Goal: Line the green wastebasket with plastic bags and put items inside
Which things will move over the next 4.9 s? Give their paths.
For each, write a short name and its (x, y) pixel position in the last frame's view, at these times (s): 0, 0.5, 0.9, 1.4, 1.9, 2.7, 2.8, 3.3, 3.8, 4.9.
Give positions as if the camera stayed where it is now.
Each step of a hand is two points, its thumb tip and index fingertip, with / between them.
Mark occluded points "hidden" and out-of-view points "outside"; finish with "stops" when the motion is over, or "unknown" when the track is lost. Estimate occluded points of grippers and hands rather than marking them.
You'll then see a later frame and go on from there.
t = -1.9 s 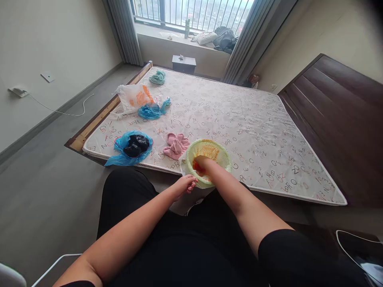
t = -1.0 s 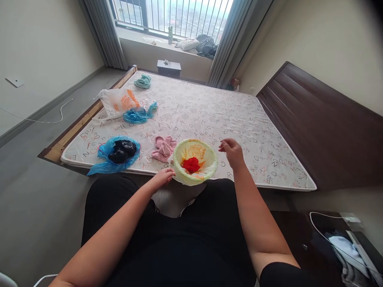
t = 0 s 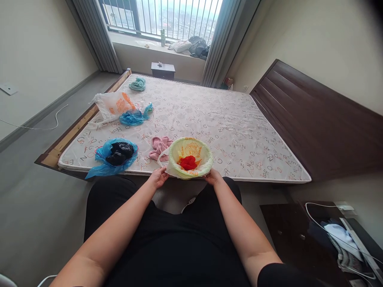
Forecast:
left hand: (167, 167)/(165, 166) (161, 164)/(158, 164) (155, 161)/(155, 161) (167, 167)/(172, 171) (173, 168)/(173, 168) (173, 169)/(169, 168) (171, 169)/(168, 169) (170, 168)/(168, 165) (158, 164)/(167, 164) (163, 168)/(161, 161)
right hand: (205, 168)/(206, 167) (212, 164)/(213, 164) (211, 163)/(212, 163) (208, 168)/(207, 168) (210, 167)/(212, 165) (210, 168)/(213, 169) (211, 169)/(214, 170) (215, 167)/(217, 165) (214, 168)/(217, 165) (213, 170)/(215, 162)

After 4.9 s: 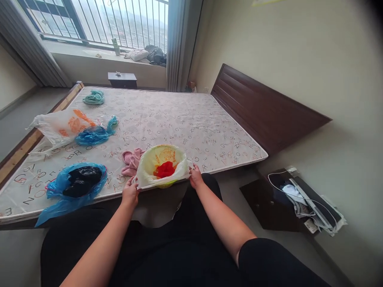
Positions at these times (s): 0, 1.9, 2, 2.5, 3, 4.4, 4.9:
green wastebasket: (163, 168) (156, 182) (155, 185) (152, 181) (150, 185) (140, 175) (140, 175)
white plastic bag with orange print: (163, 166) (160, 183) (160, 185) (156, 178) (157, 183) (156, 167) (154, 165)
right hand: (189, 171)/(191, 163) (169, 166)/(168, 164) (170, 167)/(170, 165) (169, 151)/(166, 151) (159, 155)/(162, 157) (181, 160)/(179, 162) (185, 155)/(186, 153)

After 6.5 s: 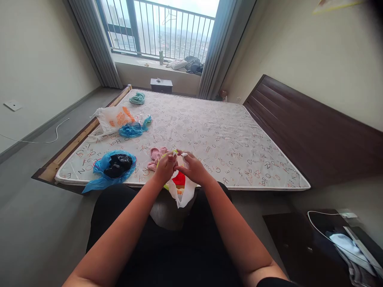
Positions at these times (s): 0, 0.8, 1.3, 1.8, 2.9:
white plastic bag with orange print: (181, 182) (186, 174) (182, 169) stops
left hand: (171, 154)/(175, 162) (181, 168)/(179, 160) (156, 157)/(148, 152) (155, 156)/(150, 152) (163, 157)/(160, 153)
right hand: (178, 166)/(176, 151) (189, 151)/(191, 151) (225, 149)/(219, 146) (218, 162)/(220, 155) (221, 154)/(213, 161)

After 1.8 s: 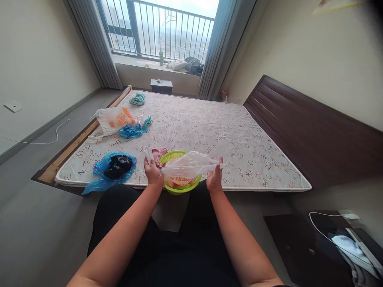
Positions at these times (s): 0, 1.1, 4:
white plastic bag with orange print: (184, 168) (184, 171) (174, 178)
left hand: (155, 157)/(150, 153) (163, 159)/(159, 155) (176, 167)/(173, 168)
right hand: (218, 163)/(220, 156) (221, 156)/(213, 162) (177, 177)/(175, 176)

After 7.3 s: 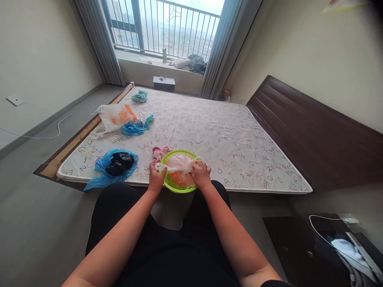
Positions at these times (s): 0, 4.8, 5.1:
white plastic bag with orange print: (180, 169) (140, 150) (140, 150)
black plastic bag: (120, 163) (126, 163) (110, 150)
right hand: (191, 171)/(191, 168) (170, 218)/(170, 216) (171, 217)/(170, 215)

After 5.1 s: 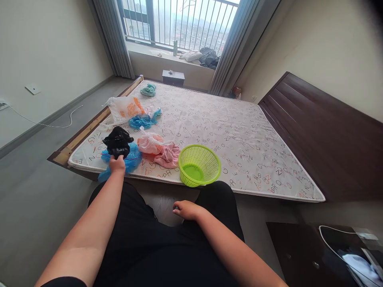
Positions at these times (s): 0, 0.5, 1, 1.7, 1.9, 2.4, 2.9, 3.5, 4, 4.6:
black plastic bag: (118, 142) (143, 150) (149, 157) (156, 165) stops
blue drawstring plastic bag: (126, 159) (126, 159) (126, 159) (126, 159) (122, 157) (112, 153) (136, 173) (178, 154) (200, 154) (204, 163)
left hand: (123, 155)/(121, 154) (143, 162)/(141, 157) unknown
right hand: (173, 213)/(173, 211) (173, 212)/(172, 210) (175, 213)/(175, 211) (175, 214)/(175, 211) (175, 214)/(175, 211) (169, 208)/(168, 205) (165, 159)/(160, 151) (213, 137)/(216, 134) (226, 138)/(224, 141) (230, 151)/(228, 150)

